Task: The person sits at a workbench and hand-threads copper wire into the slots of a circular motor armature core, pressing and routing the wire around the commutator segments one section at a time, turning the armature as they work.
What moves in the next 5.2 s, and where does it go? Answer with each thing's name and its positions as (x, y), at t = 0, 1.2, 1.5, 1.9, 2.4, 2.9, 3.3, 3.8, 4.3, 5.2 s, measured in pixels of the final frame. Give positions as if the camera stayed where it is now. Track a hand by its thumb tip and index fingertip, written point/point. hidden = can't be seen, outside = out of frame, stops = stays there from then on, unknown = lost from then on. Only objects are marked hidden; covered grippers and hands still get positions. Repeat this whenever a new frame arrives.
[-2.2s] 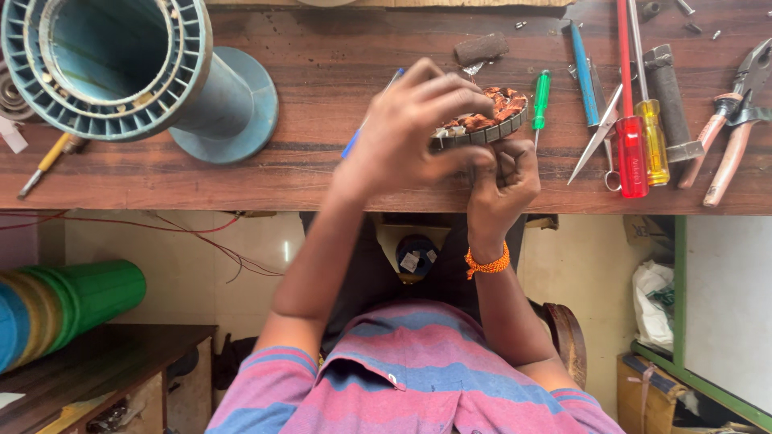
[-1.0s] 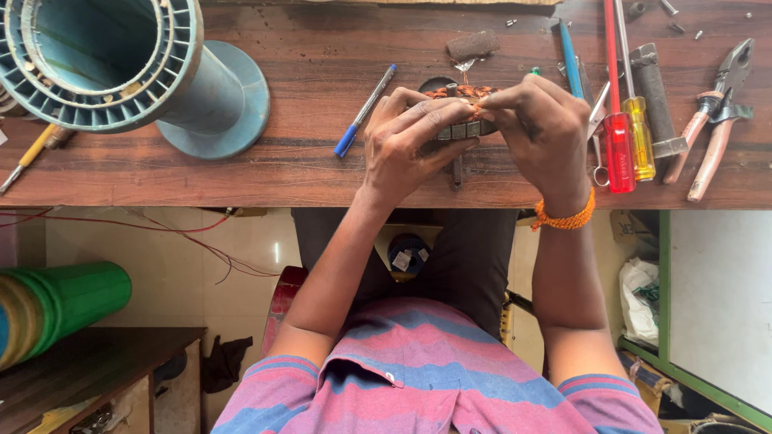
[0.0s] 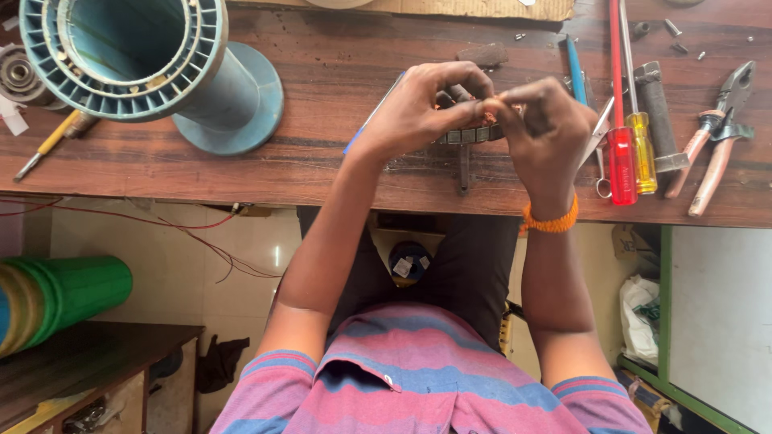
circular armature core with copper windings: (468, 121) (483, 116) (481, 119) (476, 121) (458, 123) (466, 123) stops
left hand: (480, 112)/(484, 103) (492, 144)/(485, 108) (478, 147)/(478, 116) (475, 148)/(476, 115) (468, 146)/(473, 111) (484, 111)/(490, 90) (458, 126)/(468, 116) (455, 126)/(465, 117) (477, 162)/(489, 104) (478, 148)/(469, 121)
right hand: (486, 97)/(505, 98) (491, 141)/(491, 138) (514, 143)/(518, 138) (503, 122)/(507, 114) (473, 95)/(477, 87) (482, 88)/(493, 84) (460, 150)/(472, 153) (457, 159)/(469, 166) (480, 151)/(487, 161) (491, 125)/(500, 121)

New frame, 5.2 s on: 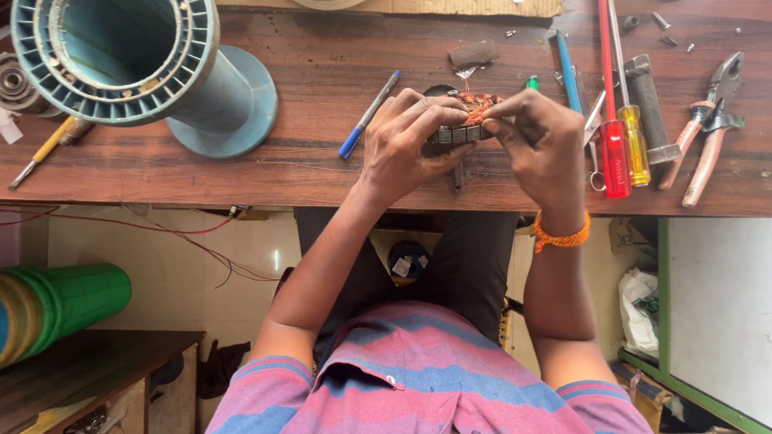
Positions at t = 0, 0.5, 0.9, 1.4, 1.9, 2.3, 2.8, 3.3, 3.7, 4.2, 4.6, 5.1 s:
left hand: (470, 143)/(461, 116) (468, 144)/(460, 113) (473, 107)/(479, 82) (446, 119)/(457, 109) (446, 125)/(455, 115) (476, 161)/(476, 104) (475, 146)/(482, 111) (478, 143)/(463, 117) (475, 146)/(460, 118) (484, 112)/(479, 82) (454, 124)/(461, 115) (439, 132)/(453, 124)
right hand: (483, 120)/(492, 116) (461, 93)/(464, 82) (470, 82)/(478, 81) (449, 151)/(462, 152) (454, 151)/(465, 160) (478, 144)/(480, 140) (504, 141)/(511, 140) (490, 115)/(493, 110) (468, 100)/(476, 96) (479, 87)/(486, 81) (468, 120)/(488, 117) (450, 152)/(467, 161)

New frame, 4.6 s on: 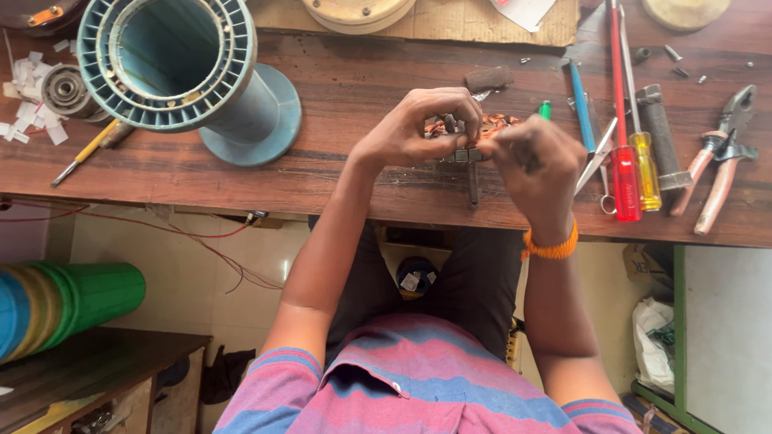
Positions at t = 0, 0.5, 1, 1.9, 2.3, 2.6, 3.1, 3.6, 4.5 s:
circular armature core with copper windings: (472, 136) (474, 141) (494, 139) (489, 141) (474, 140) stops
left hand: (468, 141)/(474, 134) (453, 149)/(466, 142) (503, 176)/(477, 147) (494, 164)/(497, 130) (493, 163)/(490, 130) (494, 166)/(479, 123) (490, 124)/(500, 104) (474, 141)/(479, 129) (464, 140)/(478, 125)
right hand: (480, 139)/(500, 136) (463, 168)/(479, 178) (501, 160)/(501, 166) (526, 157)/(529, 152) (504, 121)/(502, 117) (482, 116)/(496, 111) (495, 108)/(511, 110) (484, 161)/(496, 166) (485, 169)/(493, 183)

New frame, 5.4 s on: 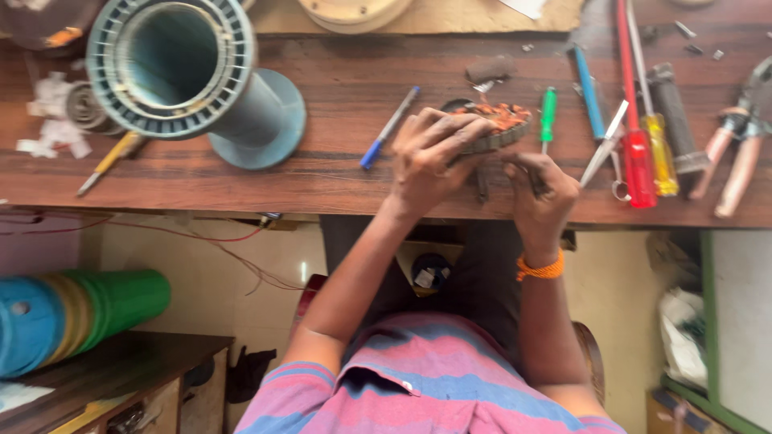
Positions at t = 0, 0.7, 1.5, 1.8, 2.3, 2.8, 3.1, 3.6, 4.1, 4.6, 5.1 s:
circular armature core with copper windings: (487, 127) (498, 139) (483, 130) (464, 135) (469, 132) (468, 134) (466, 131) (464, 134) (477, 132) (486, 127) (492, 130)
left hand: (484, 153)/(488, 118) (488, 166)/(499, 134) (486, 155)/(481, 123) (479, 159)/(472, 126) (483, 133)/(473, 95) (488, 128)/(495, 99) (468, 129)/(471, 118) (456, 134)/(466, 122) (468, 134)/(472, 124) (485, 162)/(492, 113) (493, 160)/(498, 121)
right hand: (512, 163)/(515, 160) (524, 168)/(531, 165) (516, 153)/(524, 155) (492, 120)/(496, 120) (489, 99)/(502, 96) (489, 94)/(505, 99) (489, 135)/(502, 138) (466, 162)/(479, 168) (487, 160)/(490, 158) (496, 158)/(496, 154) (511, 164)/(513, 164)

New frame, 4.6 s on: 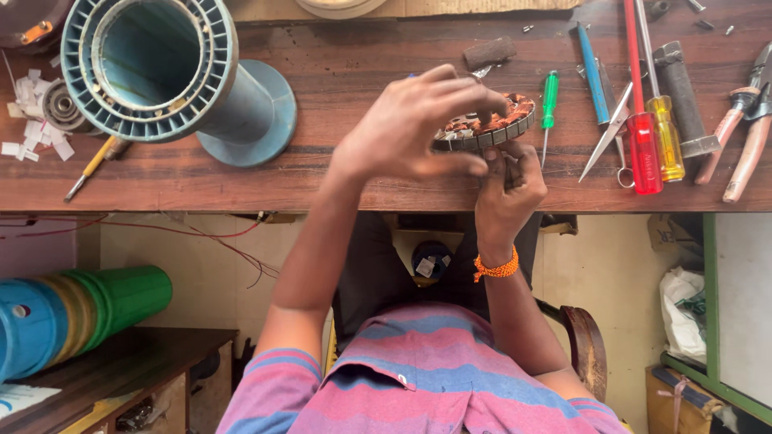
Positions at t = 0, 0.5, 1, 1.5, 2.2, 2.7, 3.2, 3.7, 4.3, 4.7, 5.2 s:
circular armature core with copper windings: (485, 123) (491, 124) (485, 124) (474, 124) (463, 129) (466, 128) (464, 128) (474, 127) stops
left hand: (484, 160)/(491, 107) (493, 155)/(498, 115) (488, 147)/(490, 116) (485, 150)/(484, 116) (486, 145)/(469, 105) (463, 130)/(467, 117) (453, 126)/(466, 116) (492, 163)/(469, 119) (485, 156)/(473, 123) stops
right hand: (496, 151)/(496, 147) (511, 158)/(515, 157) (536, 155)/(541, 149) (510, 110)/(520, 108) (480, 93)/(495, 88) (468, 147)/(483, 146) (464, 164)/(475, 169) (498, 148)/(506, 150) (505, 130)/(509, 125) (509, 135)/(514, 130) (507, 127)/(509, 123)

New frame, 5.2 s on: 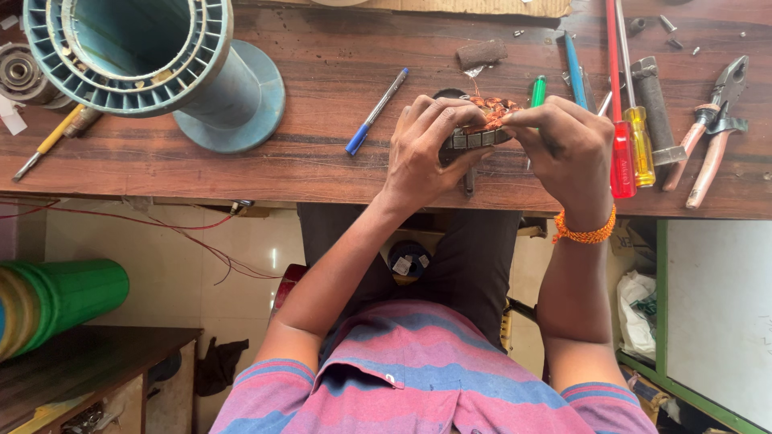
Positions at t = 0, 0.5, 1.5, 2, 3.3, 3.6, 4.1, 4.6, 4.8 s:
left hand: (489, 152)/(478, 116) (491, 147)/(476, 111) (462, 128)/(468, 114) (492, 152)/(490, 111) (489, 125)/(483, 103) (500, 115)/(501, 101) (472, 123)/(476, 111) (470, 126)/(480, 110) (484, 146)/(486, 109)
right hand: (510, 122)/(513, 118) (485, 103)/(493, 97) (466, 154)/(480, 161) (492, 149)/(497, 153) (493, 97)/(504, 93) (495, 101)/(510, 99) (469, 156)/(480, 159) (482, 150)/(493, 162) (490, 150)/(499, 161)

